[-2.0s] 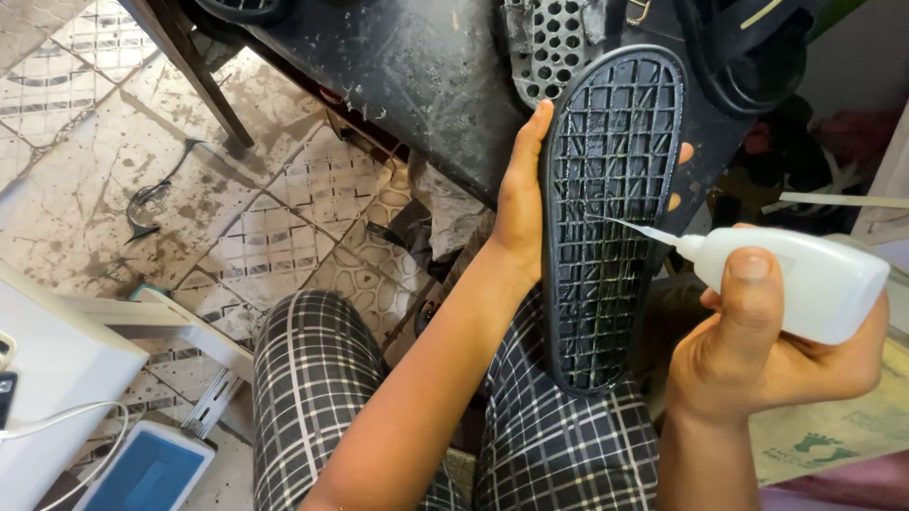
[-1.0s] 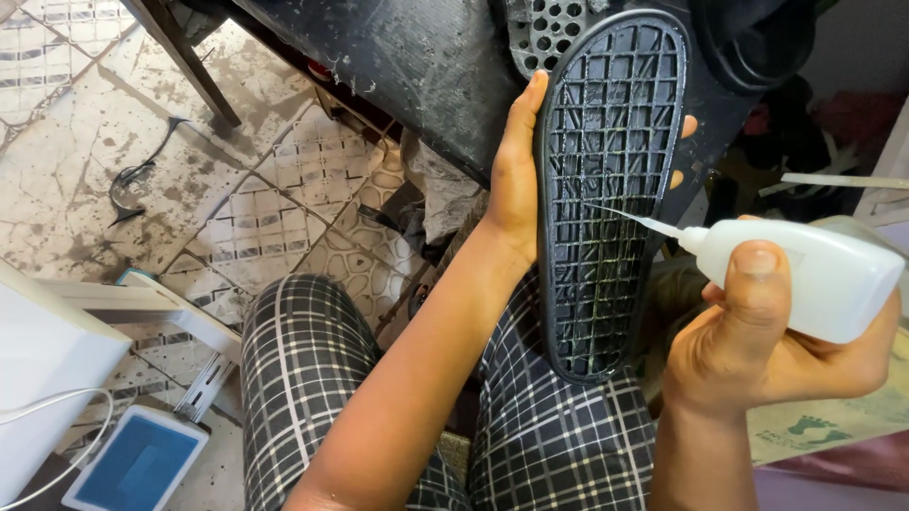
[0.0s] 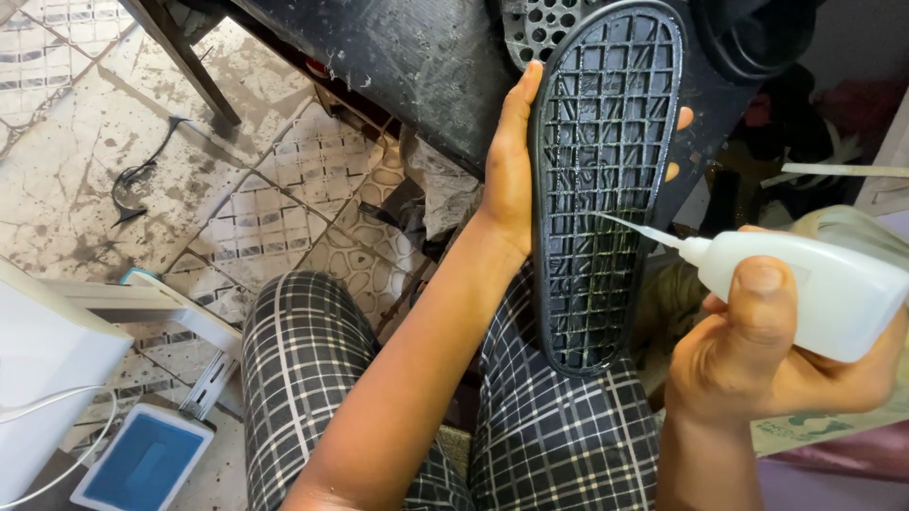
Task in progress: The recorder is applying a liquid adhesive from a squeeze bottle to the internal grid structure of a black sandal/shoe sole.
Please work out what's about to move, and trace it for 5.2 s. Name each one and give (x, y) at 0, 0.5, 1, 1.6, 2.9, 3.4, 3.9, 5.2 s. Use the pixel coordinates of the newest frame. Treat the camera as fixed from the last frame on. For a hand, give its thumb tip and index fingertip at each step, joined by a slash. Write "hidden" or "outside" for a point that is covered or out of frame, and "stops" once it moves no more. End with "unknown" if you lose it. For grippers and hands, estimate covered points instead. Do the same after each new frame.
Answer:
black sandal sole: (599, 185) (524, 168) (509, 172) stops
white glue squeeze bottle: (804, 290) (744, 284) (676, 276) (668, 273) (670, 282) (669, 286) (671, 291) (668, 296)
left hand: (527, 62)/(647, 75) (438, 50)/(558, 53) (422, 54)/(536, 55) (426, 52)/(541, 56) (428, 48)/(544, 45) stops
right hand: (764, 266)/(766, 265) (709, 264)/(706, 252) (639, 252)/(657, 241) (625, 258)/(644, 240) (630, 261)/(650, 250) (629, 259)/(650, 250) (633, 268)/(656, 259) (625, 284)/(657, 267)

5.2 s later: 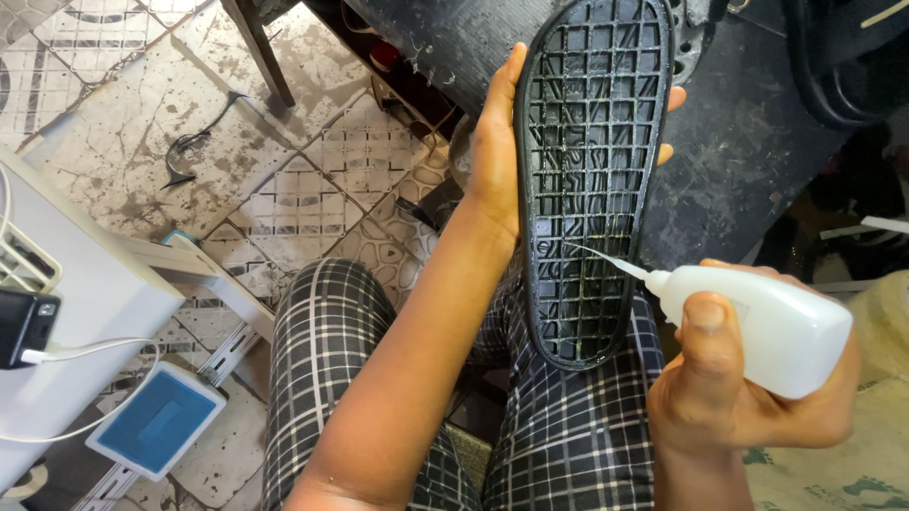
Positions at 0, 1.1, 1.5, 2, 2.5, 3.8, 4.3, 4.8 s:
white glue squeeze bottle: (756, 325) (760, 346) (758, 346) (749, 350) (745, 356) hidden (745, 376) (756, 395)
right hand: (711, 307)/(742, 293) (717, 323)/(744, 307) (711, 325)/(738, 310) (708, 327)/(735, 314) (702, 332)/(727, 314) unknown

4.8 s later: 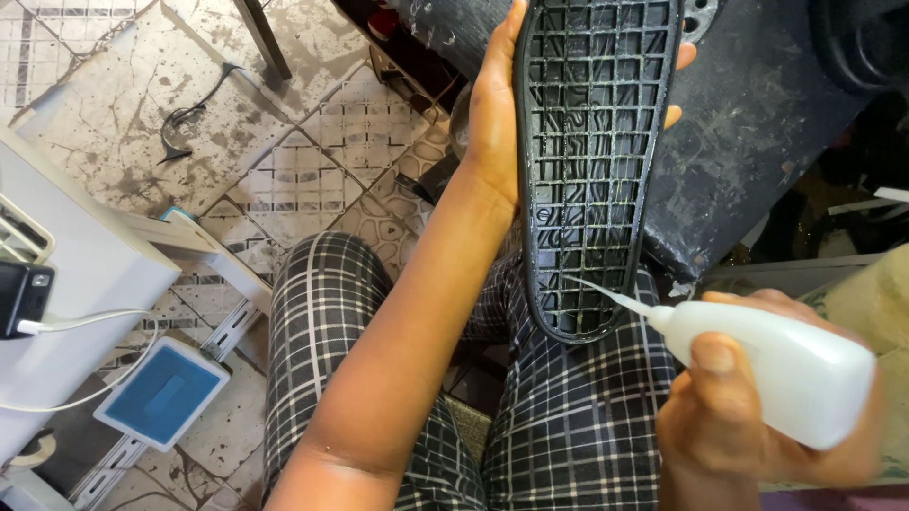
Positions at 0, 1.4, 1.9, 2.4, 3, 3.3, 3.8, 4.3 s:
white glue squeeze bottle: (768, 366) hidden hidden (732, 391) (739, 415) (737, 412) (735, 426) (730, 438)
left hand: (518, 4)/(643, 4) outside stops

